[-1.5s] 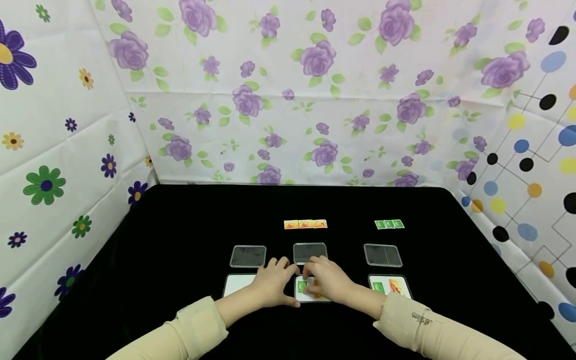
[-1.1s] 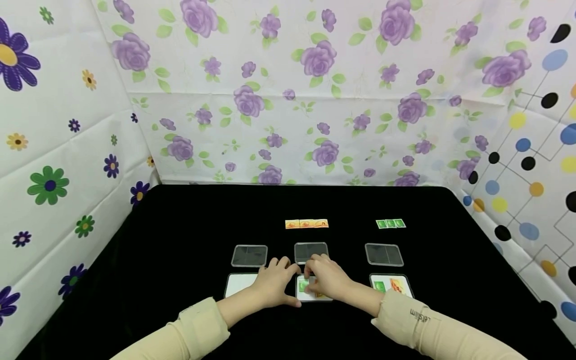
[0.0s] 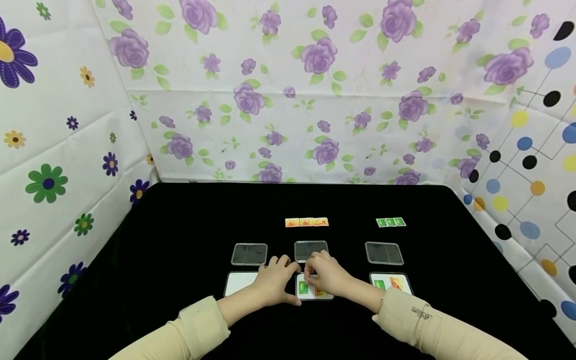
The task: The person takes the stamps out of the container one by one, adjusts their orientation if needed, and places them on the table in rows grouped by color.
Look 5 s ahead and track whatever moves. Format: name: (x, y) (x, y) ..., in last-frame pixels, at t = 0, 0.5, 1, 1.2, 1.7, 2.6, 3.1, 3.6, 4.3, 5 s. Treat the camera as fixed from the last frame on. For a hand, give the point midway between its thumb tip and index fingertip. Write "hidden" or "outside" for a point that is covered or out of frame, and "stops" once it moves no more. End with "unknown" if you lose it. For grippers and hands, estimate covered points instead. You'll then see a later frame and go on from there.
green stamp: (303, 287) (303, 287) (306, 282) (310, 277) (325, 256) (354, 226) (365, 221) (370, 221) stops
right hand: (304, 280) (302, 277) (307, 273) (309, 269) (322, 249) (351, 219) (362, 214) (367, 215) stops

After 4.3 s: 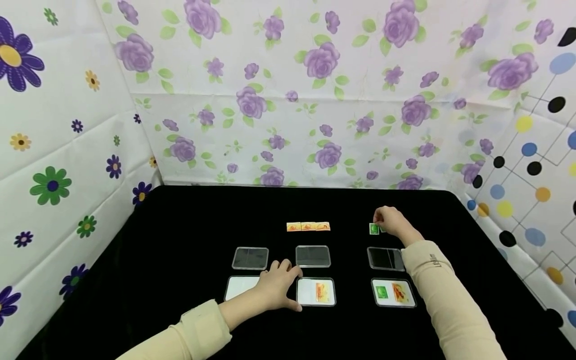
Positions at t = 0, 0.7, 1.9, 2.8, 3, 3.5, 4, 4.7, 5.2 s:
right hand: (372, 222) (371, 220) (372, 220) (354, 227) (350, 234) (333, 254) (323, 282) (319, 288) (318, 288)

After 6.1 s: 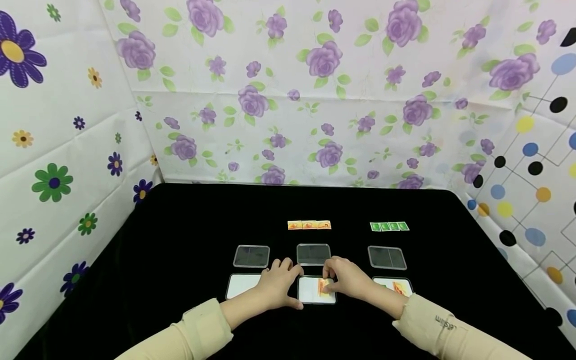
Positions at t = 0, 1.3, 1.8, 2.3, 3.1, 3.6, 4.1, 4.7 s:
orange-yellow stamp: (324, 287) (326, 276) (333, 260) (339, 254) (348, 234) (350, 230) (346, 228) (341, 225)
right hand: (320, 282) (320, 273) (327, 258) (332, 251) (343, 231) (344, 227) (340, 223) (336, 220)

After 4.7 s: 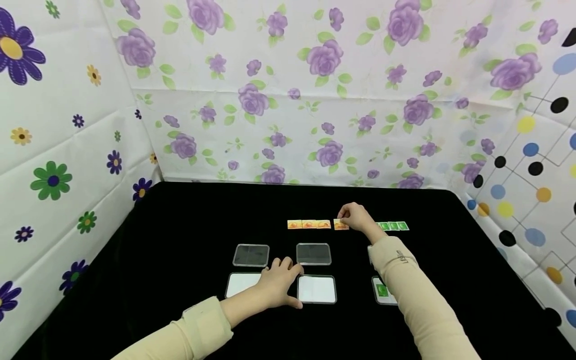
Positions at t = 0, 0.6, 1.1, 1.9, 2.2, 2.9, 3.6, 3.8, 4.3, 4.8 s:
right hand: (336, 219) (334, 219) (333, 219) (334, 218) (333, 217) (334, 219) (335, 224) (333, 225) (335, 231) (335, 237)

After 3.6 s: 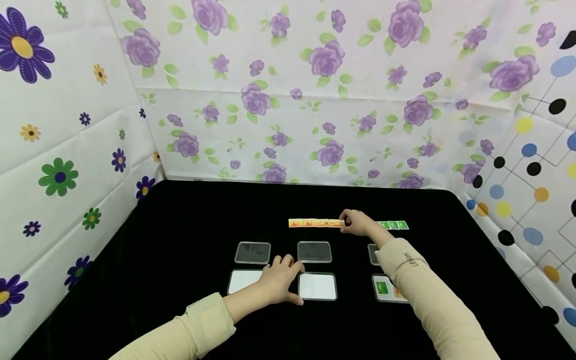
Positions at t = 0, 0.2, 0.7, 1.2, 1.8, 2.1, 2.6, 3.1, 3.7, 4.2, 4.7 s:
left hand: (300, 283) (300, 283) (300, 283) (300, 283) (300, 283) (300, 283) (301, 285) (312, 282) (337, 277) (360, 276) (367, 274)
right hand: (336, 223) (334, 223) (335, 229) (336, 235) (357, 252) (371, 259) (388, 269) (396, 276) (399, 280) stops

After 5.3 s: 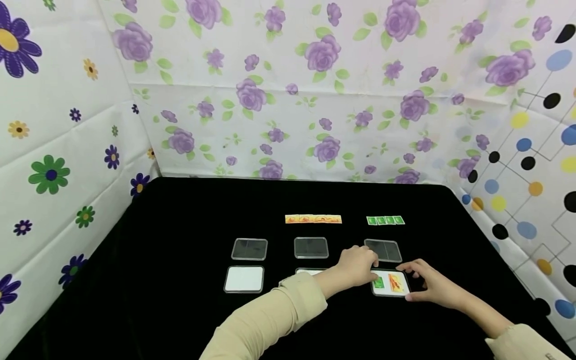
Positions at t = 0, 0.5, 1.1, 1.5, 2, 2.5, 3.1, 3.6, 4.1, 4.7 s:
green stamp: (379, 283) (379, 283) (379, 283) (379, 282) (378, 282) (377, 279) (375, 267) (371, 254) (367, 241) (366, 231)
left hand: (373, 270) (373, 275) (373, 277) (372, 277) (371, 276) (370, 275) (366, 263) (362, 252) (360, 237) (360, 225)

